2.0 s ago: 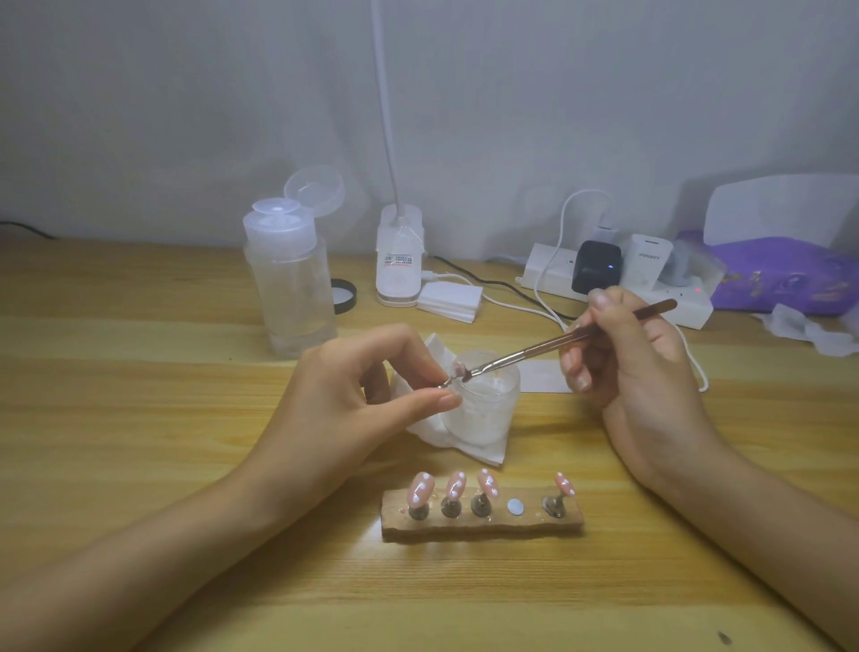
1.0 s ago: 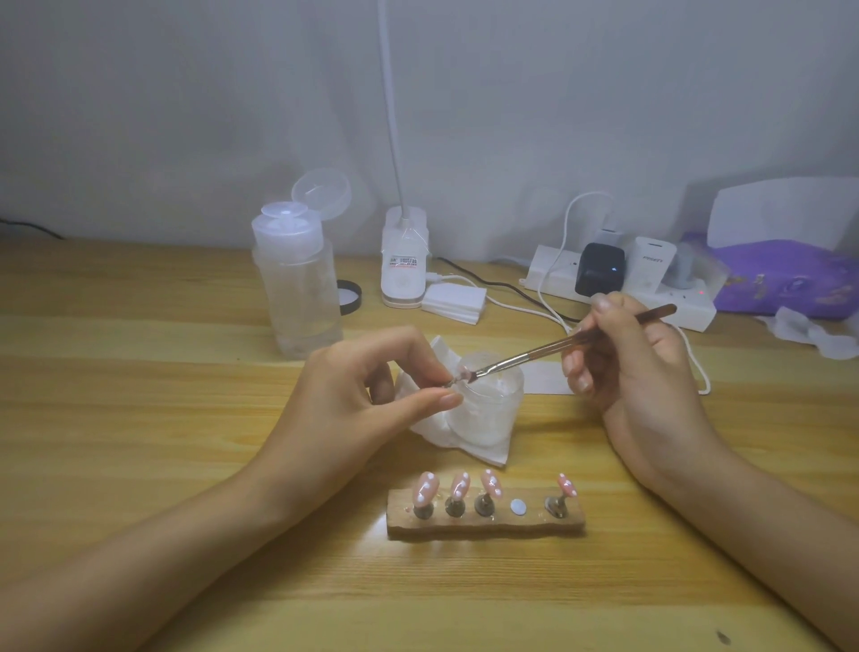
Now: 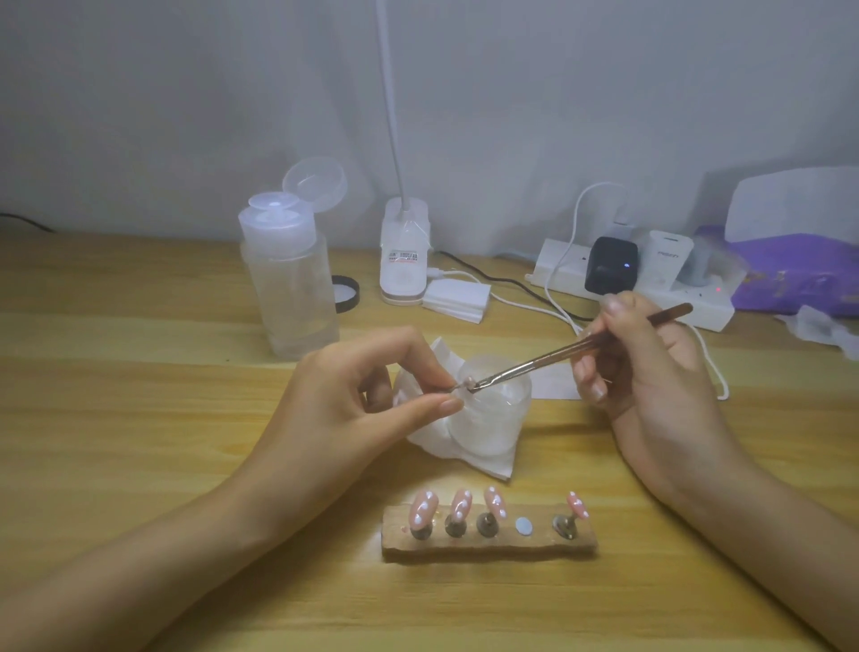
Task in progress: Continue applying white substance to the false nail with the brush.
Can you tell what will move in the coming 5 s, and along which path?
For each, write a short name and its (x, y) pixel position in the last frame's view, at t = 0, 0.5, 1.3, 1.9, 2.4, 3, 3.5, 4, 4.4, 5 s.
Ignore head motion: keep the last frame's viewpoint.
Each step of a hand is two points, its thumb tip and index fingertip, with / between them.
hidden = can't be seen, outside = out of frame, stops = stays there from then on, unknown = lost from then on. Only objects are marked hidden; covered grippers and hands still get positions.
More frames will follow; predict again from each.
brown-handled nail brush: (580, 347) (583, 341) (590, 337) (591, 339) (599, 337) (601, 343) (605, 342) (619, 342) (586, 345) (584, 342)
right hand: (604, 297)/(598, 335) (610, 290)/(607, 332) (619, 287)/(616, 329) (618, 288)/(622, 329) (622, 287)/(629, 329) (627, 289)/(630, 334) (667, 300)/(655, 296) (678, 303)/(679, 314) (617, 291)/(615, 333) (620, 288)/(615, 328)

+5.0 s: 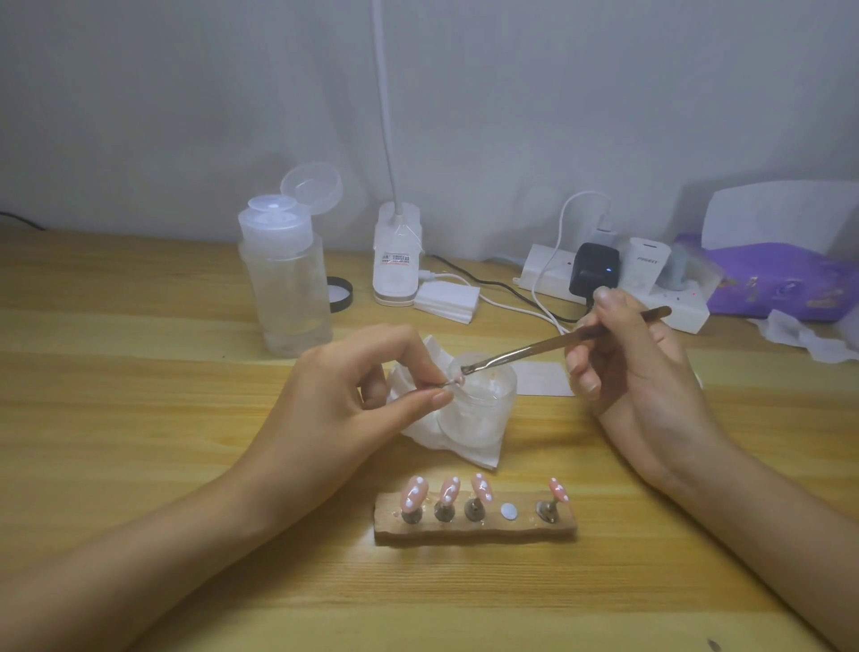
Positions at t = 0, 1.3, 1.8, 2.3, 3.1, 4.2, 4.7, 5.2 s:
brown-handled nail brush: (566, 340) (579, 335) (576, 338) (575, 339) (572, 339) (586, 333) (590, 340) (553, 347)
pink false nail on metal peg: (458, 380) (451, 375) (426, 357) (448, 376) (516, 498) hidden (512, 497) (512, 497)
pink false nail on metal peg: (556, 497) (556, 497) (556, 497) (556, 497) (556, 497) (588, 476) (409, 331) (430, 326)
left hand: (451, 396)/(433, 397) (453, 404)/(429, 403) (440, 360)/(423, 360) (466, 391)/(468, 386) (529, 515)/(525, 503) (589, 475)/(576, 480) (432, 345)/(431, 337) (427, 347)/(437, 342)
right hand: (600, 289)/(595, 327) (612, 280)/(608, 325) (602, 289)/(599, 329) (601, 291)/(596, 328) (597, 288)/(596, 327) (611, 287)/(604, 329) (619, 276)/(603, 331) (564, 292)/(561, 341)

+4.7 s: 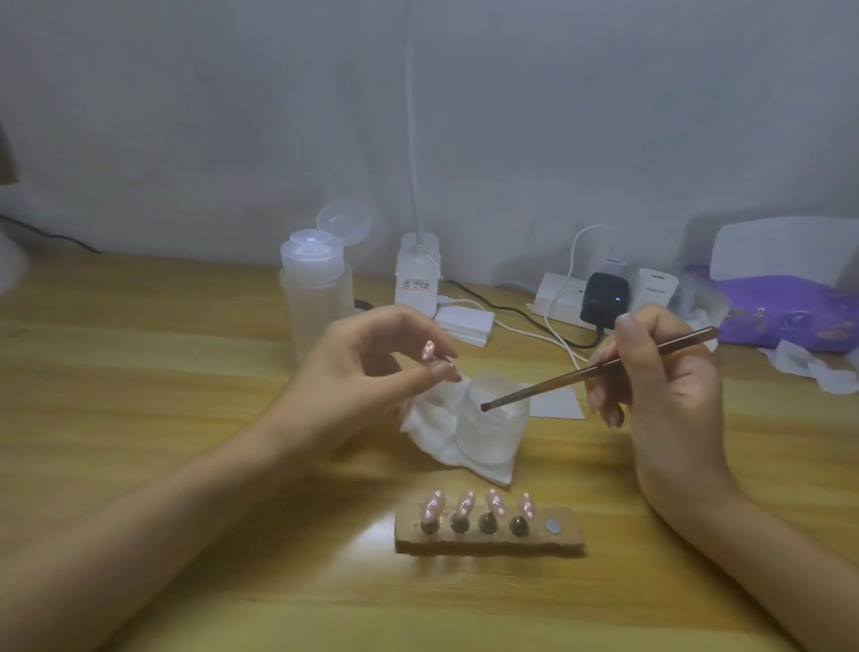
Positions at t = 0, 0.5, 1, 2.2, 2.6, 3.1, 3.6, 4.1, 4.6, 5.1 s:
brown-handled nail brush: (597, 368) (563, 374) (587, 365) (574, 367) stops
pink false nail on metal peg: (431, 355) (449, 351) (458, 379) (469, 395) stops
left hand: (452, 369)/(450, 361) (447, 371)/(455, 366) (456, 389)/(458, 383) (460, 406)/(450, 403) (464, 408)/(448, 406) stops
right hand: (624, 311)/(610, 360) (573, 324)/(570, 368) (621, 313)/(607, 351) (599, 321)/(598, 356) (610, 318)/(601, 353) (602, 320)/(597, 358) stops

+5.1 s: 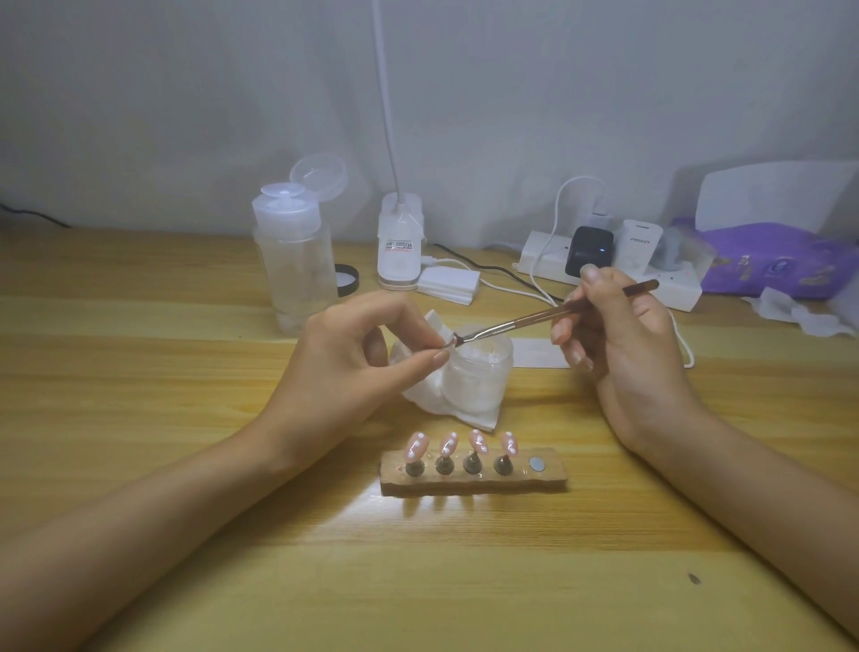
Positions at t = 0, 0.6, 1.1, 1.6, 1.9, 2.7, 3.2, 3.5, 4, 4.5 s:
right hand: (586, 266)/(579, 302) (592, 263)/(586, 299) (556, 260)/(563, 307) (604, 257)/(597, 295) (602, 262)/(590, 298) (592, 266)/(584, 302) (595, 260)/(586, 299) (593, 260)/(584, 298) (595, 262)/(585, 298) (596, 266)/(588, 303)

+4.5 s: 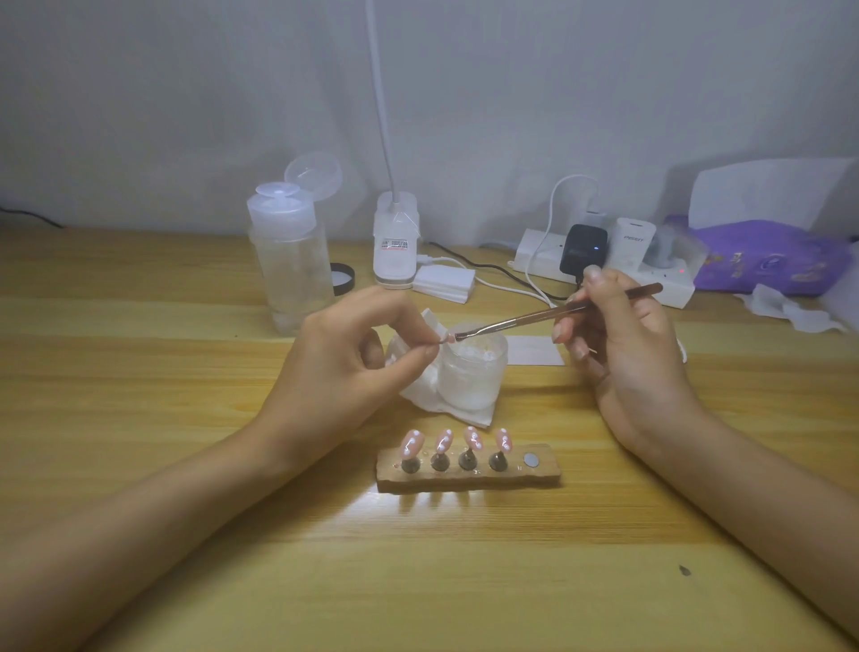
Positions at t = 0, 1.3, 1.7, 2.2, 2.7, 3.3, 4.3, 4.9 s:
brown-handled nail brush: (558, 312) (553, 308) (554, 316) (551, 310) (558, 308) (555, 307) (558, 313) (612, 273)
right hand: (590, 264)/(581, 300) (584, 261)/(576, 296) (583, 268)/(578, 300) (582, 261)/(576, 298) (588, 259)/(581, 298) (586, 259)/(578, 295) (586, 263)/(581, 301) (636, 224)/(627, 244)

